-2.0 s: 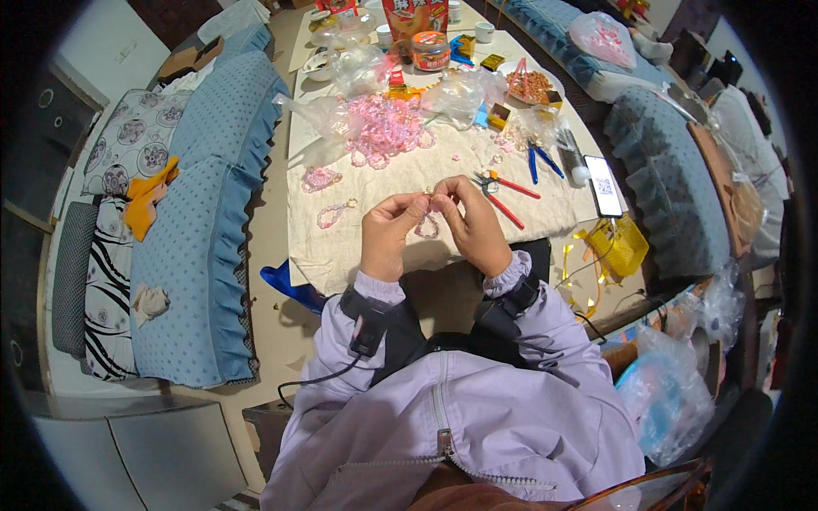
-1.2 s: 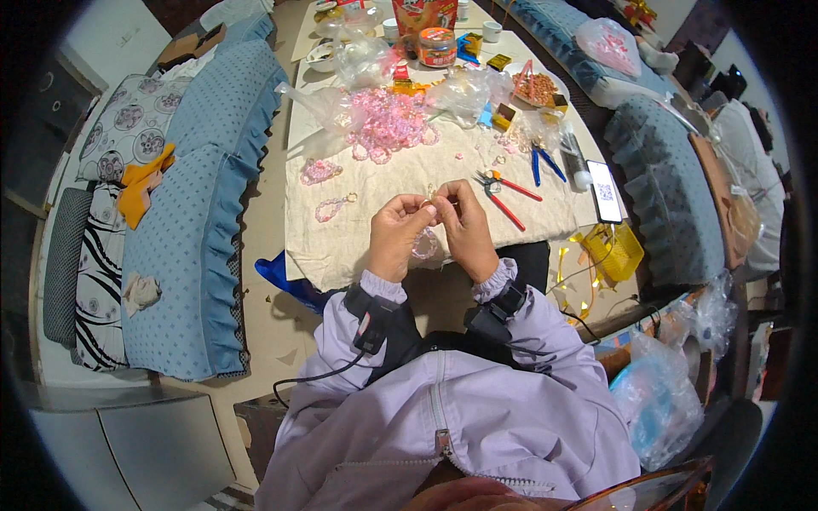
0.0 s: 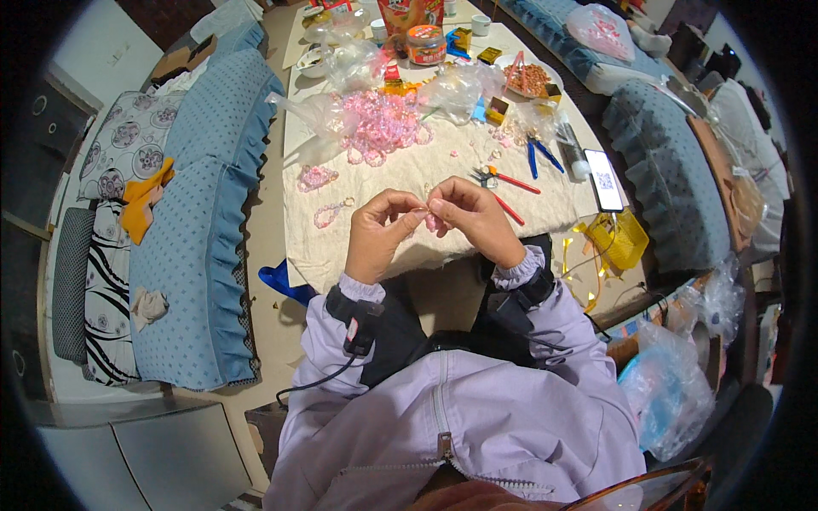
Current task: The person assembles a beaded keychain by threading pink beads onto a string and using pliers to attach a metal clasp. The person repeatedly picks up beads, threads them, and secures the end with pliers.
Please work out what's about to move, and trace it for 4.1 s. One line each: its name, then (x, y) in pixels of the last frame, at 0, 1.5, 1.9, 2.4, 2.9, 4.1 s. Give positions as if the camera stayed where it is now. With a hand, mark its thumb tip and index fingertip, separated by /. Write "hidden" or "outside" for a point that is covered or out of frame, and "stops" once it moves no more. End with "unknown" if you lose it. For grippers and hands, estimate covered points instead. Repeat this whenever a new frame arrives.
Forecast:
pink beaded keychain with gold ring: (433, 221) (427, 228) (415, 269) stops
red-handled pliers: (502, 187) (502, 187) (502, 187) (502, 187) (498, 189) (465, 238)
left hand: (420, 212)/(418, 205) (425, 216)/(425, 208) (420, 229)/(430, 231) (424, 235)/(431, 235) (416, 227)/(422, 233) (411, 241)/(421, 233)
right hand: (434, 202)/(431, 207) (428, 224)/(438, 215) (431, 237)/(436, 225) (443, 239)/(443, 227) (495, 217)/(517, 179) (496, 265)/(473, 211)

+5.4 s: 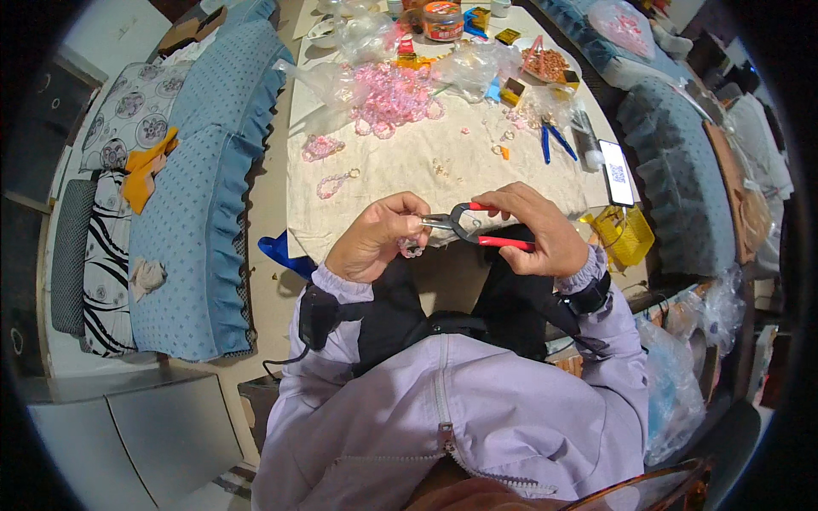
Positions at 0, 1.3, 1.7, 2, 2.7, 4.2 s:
pink beaded keychain with gold ring: (412, 244) (413, 243) (405, 231) (419, 227) (428, 209) (446, 145)
red-handled pliers: (476, 225) (474, 222) (497, 185) (518, 175) (525, 203) (525, 203)
left hand: (414, 218)/(423, 217) (414, 212)/(424, 206) (411, 200)/(419, 199) (417, 195)/(427, 200) (428, 182)/(443, 192) (438, 176)/(434, 139)
right hand: (506, 255)/(482, 203) (499, 248)/(483, 207) (510, 213)/(505, 174) (522, 189)/(527, 162) (450, 198)/(444, 181) (452, 108)/(466, 98)

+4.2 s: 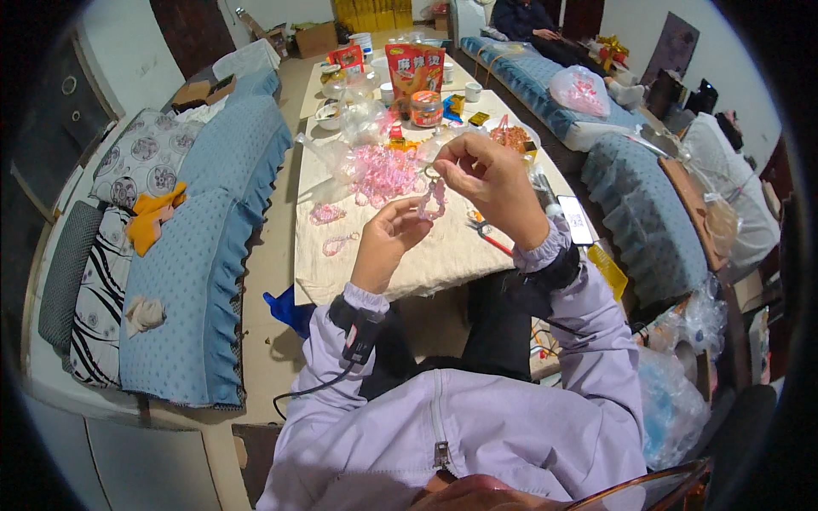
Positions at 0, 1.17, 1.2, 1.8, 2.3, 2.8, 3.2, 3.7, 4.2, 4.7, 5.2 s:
pink beaded keychain with gold ring: (432, 199) (421, 197) (421, 197) (420, 206) (419, 206) (400, 214) (414, 205) (421, 208) (421, 207) (417, 208) (427, 192)
left hand: (426, 227)/(422, 199) (427, 206)/(421, 190) (427, 206)/(421, 191) (415, 197)/(423, 187) (415, 192)/(418, 189) (403, 186)/(401, 181) (407, 186)/(400, 182) (417, 198)/(422, 188) (420, 195)/(420, 190) (417, 189)/(422, 179) (432, 194)/(435, 180)
right hand: (436, 168)/(445, 162) (431, 174)/(437, 167) (431, 173)/(438, 168) (428, 177)/(432, 173) (424, 180)/(429, 176) (416, 197)/(414, 184) (415, 196)/(416, 184) (429, 176)/(435, 172) (426, 183)/(439, 181) (424, 175)/(440, 175) (428, 170)/(440, 170)

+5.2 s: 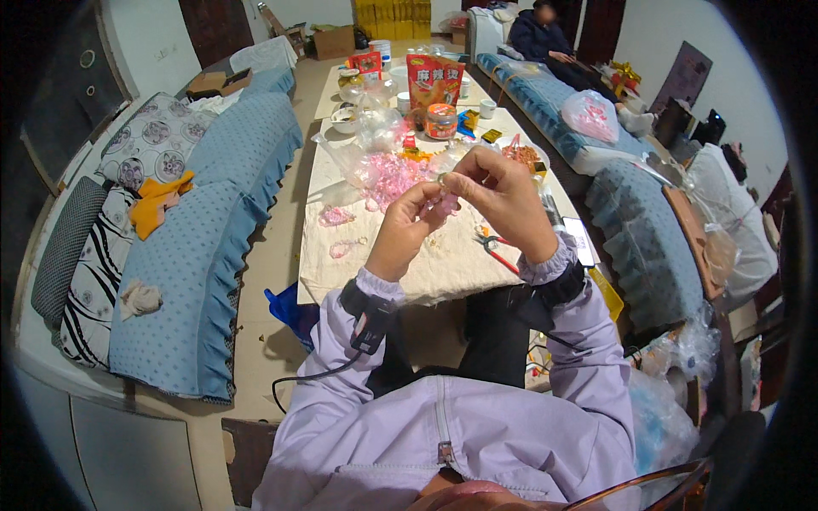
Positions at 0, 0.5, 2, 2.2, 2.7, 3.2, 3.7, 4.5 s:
pink beaded keychain with gold ring: (444, 203) (453, 198) (456, 197) (455, 199) (458, 196) (450, 197) (441, 194) (443, 189)
left hand: (447, 205)/(451, 192) (448, 217)/(442, 176) (444, 209)/(449, 201) (438, 206)/(448, 202) (430, 195)/(443, 188) (419, 176)/(448, 174) (425, 182)/(442, 175) (445, 213)/(432, 192)
right hand: (448, 181)/(459, 183) (459, 168)/(469, 169) (466, 153)/(472, 164) (465, 154)/(472, 164) (466, 154)/(470, 164) (460, 153)/(455, 158) (452, 152)/(446, 157) (454, 150)/(454, 158)

